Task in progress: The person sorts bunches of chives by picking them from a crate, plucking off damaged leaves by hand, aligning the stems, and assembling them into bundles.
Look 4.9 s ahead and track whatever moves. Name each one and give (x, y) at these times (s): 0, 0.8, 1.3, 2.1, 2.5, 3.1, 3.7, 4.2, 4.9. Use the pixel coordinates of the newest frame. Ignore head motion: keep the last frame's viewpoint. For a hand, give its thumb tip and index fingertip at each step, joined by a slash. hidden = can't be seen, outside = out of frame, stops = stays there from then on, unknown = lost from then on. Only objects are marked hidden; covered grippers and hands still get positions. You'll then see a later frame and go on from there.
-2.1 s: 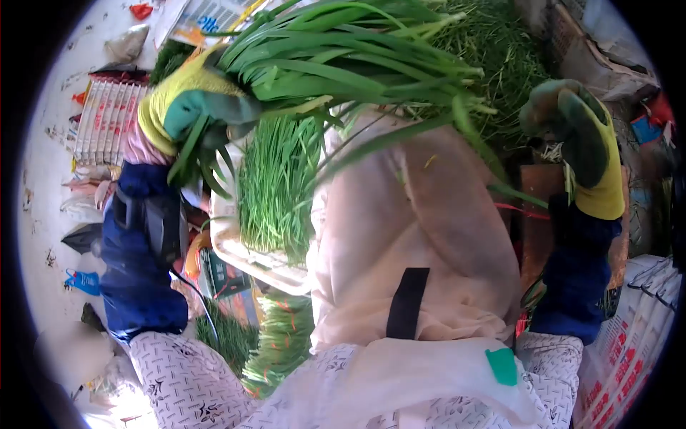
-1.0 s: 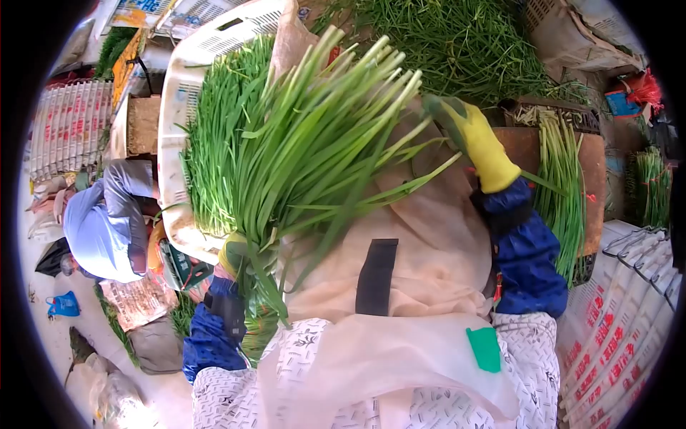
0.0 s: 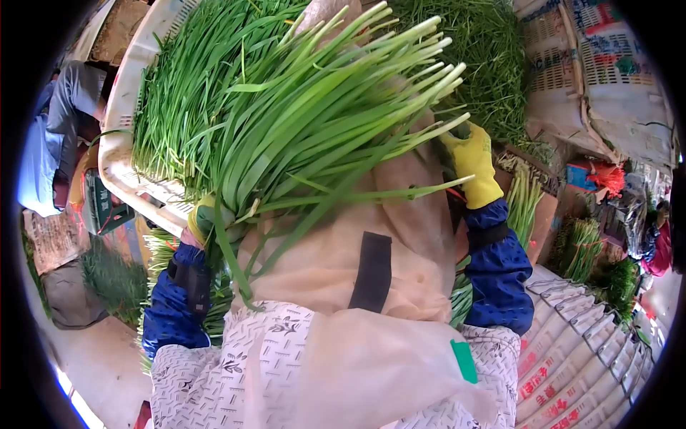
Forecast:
bunch of chives: (316, 129) (311, 142) (309, 144) (306, 141) (305, 112) (503, 12) (503, 51) (576, 18) (286, 170)
left hand: (223, 216)/(225, 206) (236, 232)/(245, 188) (231, 238)/(246, 195) (212, 220)/(230, 170) (197, 159)/(220, 106) outside (432, 223)/(465, 114) (263, 12)/(370, 7) (194, 147)/(222, 101)
right hand: (440, 125)/(447, 125) (475, 104)/(482, 87) (427, 115)/(429, 86) (557, 102)/(544, 86) (507, 202)/(456, 191) (524, 18)/outside (520, 74)/(478, 74) (573, 190)/(558, 106) (344, 119)/(340, 77)

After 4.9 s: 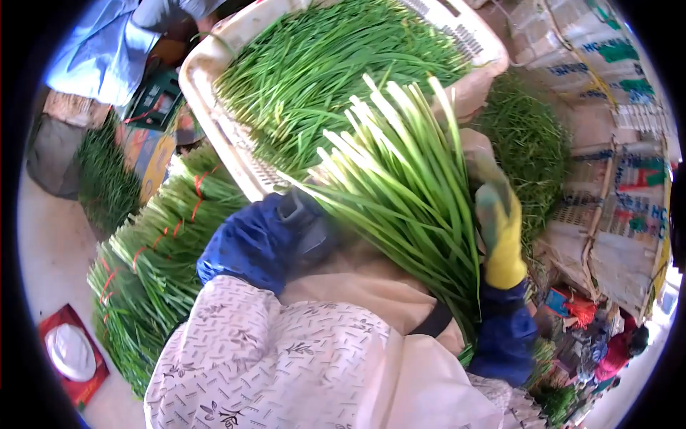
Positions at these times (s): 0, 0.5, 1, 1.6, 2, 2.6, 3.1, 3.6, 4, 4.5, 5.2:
bunch of chives: (418, 198) (414, 199) (476, 195) (469, 177) (453, 173) (450, 185) (461, 193) (468, 198) (474, 209) (613, 191) (506, 206)
left hand: (403, 141)/(422, 122) (329, 222)/(342, 188) (488, 140)/(494, 116) (473, 105)/(503, 75) (456, 110)/(479, 90) (452, 111)/(466, 96) (466, 114)/(475, 99) (483, 141)/(497, 121) (476, 106)/(486, 107) (608, 239)/(612, 232) (463, 294)/(473, 292)
right hand: (490, 195)/(489, 164) (493, 210)/(489, 184) (480, 237)/(509, 186) (559, 110)/(558, 68) (428, 49)/(430, 57) (425, 81)/(415, 74) (498, 165)/(498, 149) (491, 97)/(490, 77) (553, 113)/(541, 84) (591, 332)/(599, 319) (519, 248)/(535, 223)

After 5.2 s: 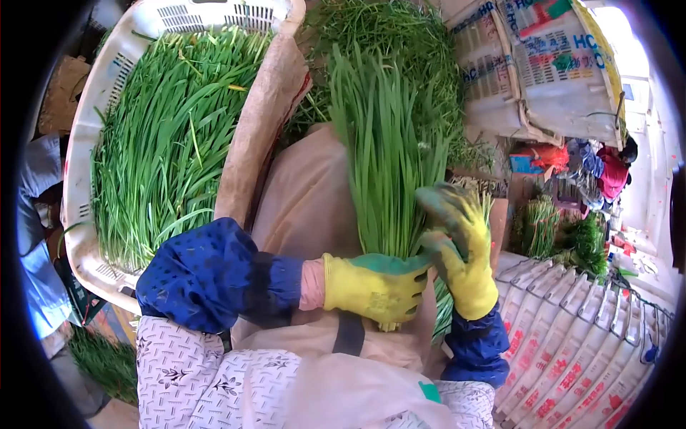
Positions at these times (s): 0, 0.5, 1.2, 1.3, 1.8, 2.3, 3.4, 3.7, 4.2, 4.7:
bunch of chives: (388, 182) (388, 193) (397, 194) (396, 191) (397, 175) (393, 171) (394, 168) (397, 171) stops
right hand: (422, 244)/(429, 199) (429, 173)/(430, 146) (482, 181)/(483, 171) (489, 174)/(489, 165) (594, 91)/(587, 87) (419, 72)/(408, 62) (567, 46)/(558, 42) (590, 75)/(584, 70) (425, 83)/(413, 72) (406, 89)/(398, 81)

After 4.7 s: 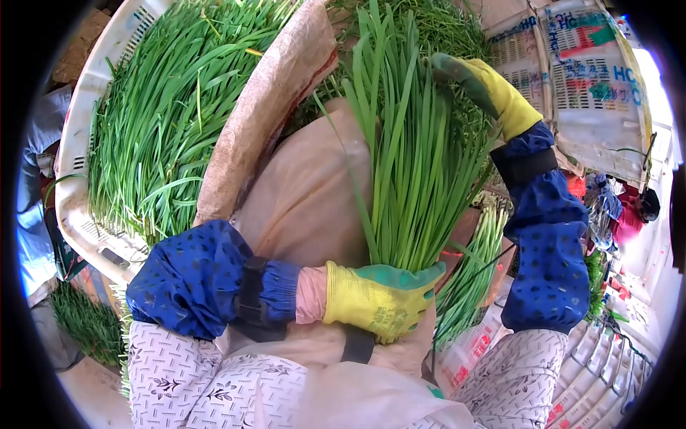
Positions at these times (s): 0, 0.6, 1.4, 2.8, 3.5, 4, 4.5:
bunch of chives: (418, 172) (416, 174) (417, 171) (411, 164) (421, 155) (403, 144) (417, 157)
left hand: (395, 319)/(401, 311) (398, 314)/(403, 302) (401, 317)/(407, 309) (406, 310)/(413, 305) (400, 315)/(409, 310) (400, 314)/(409, 310) (404, 320)/(414, 318)
right hand: (443, 78)/(433, 69) (459, 82)/(459, 65) (584, 74)/(585, 72) (444, 65)/(444, 68) (522, 22)/(523, 10) (375, 32)/(391, 20) (481, 16)/(486, 20)

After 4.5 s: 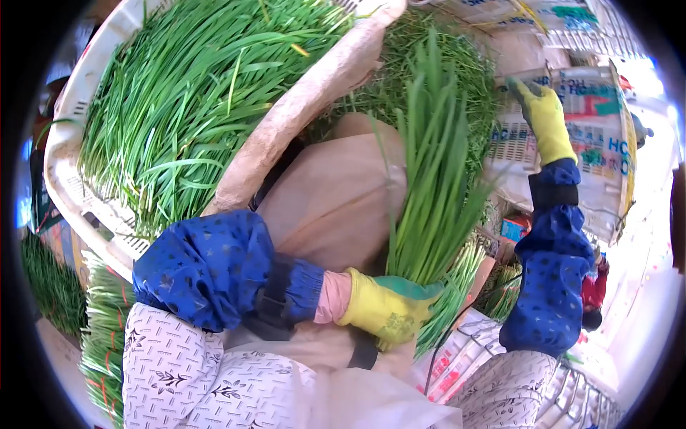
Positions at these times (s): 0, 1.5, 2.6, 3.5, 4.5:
bunch of chives: (434, 193) (436, 104) (538, 210) (499, 314) (449, 303)
left hand: (401, 331)/(409, 330) outside (569, 129)/(602, 86) (474, 309)/(479, 288) (476, 300)/(486, 293)
right hand: (515, 83)/(516, 86) (505, 316)/(525, 304) (465, 258)/(583, 212) (481, 331)/(498, 320) (446, 306)/(467, 305)

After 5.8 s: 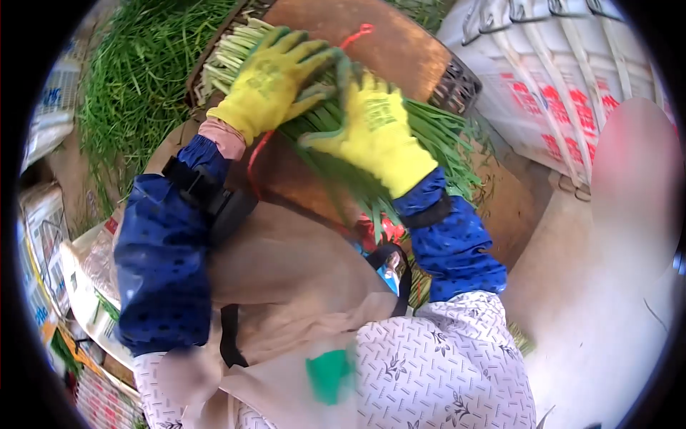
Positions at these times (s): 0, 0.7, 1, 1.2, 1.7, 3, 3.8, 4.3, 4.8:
bunch of chives: (338, 118) (367, 119) (359, 116) (358, 119) (361, 128) (339, 86) hidden hidden hidden
left hand: (317, 83)/(333, 49) (326, 74)/(328, 49) (334, 67)/(327, 46) (334, 69)/(327, 47) (331, 70)/(330, 47) (58, 229)/(56, 197) (209, 364)/(193, 372) (200, 386)/(197, 380) (212, 367)/(204, 362)
right hand: (310, 140)/(351, 59) (303, 129)/(357, 56) (305, 131)/(361, 62) (483, 156)/(507, 133) (476, 173)/(481, 160) (362, 72)/(357, 49) (170, 387)/(155, 403) (195, 367)/(189, 389) (174, 373)/(165, 384)

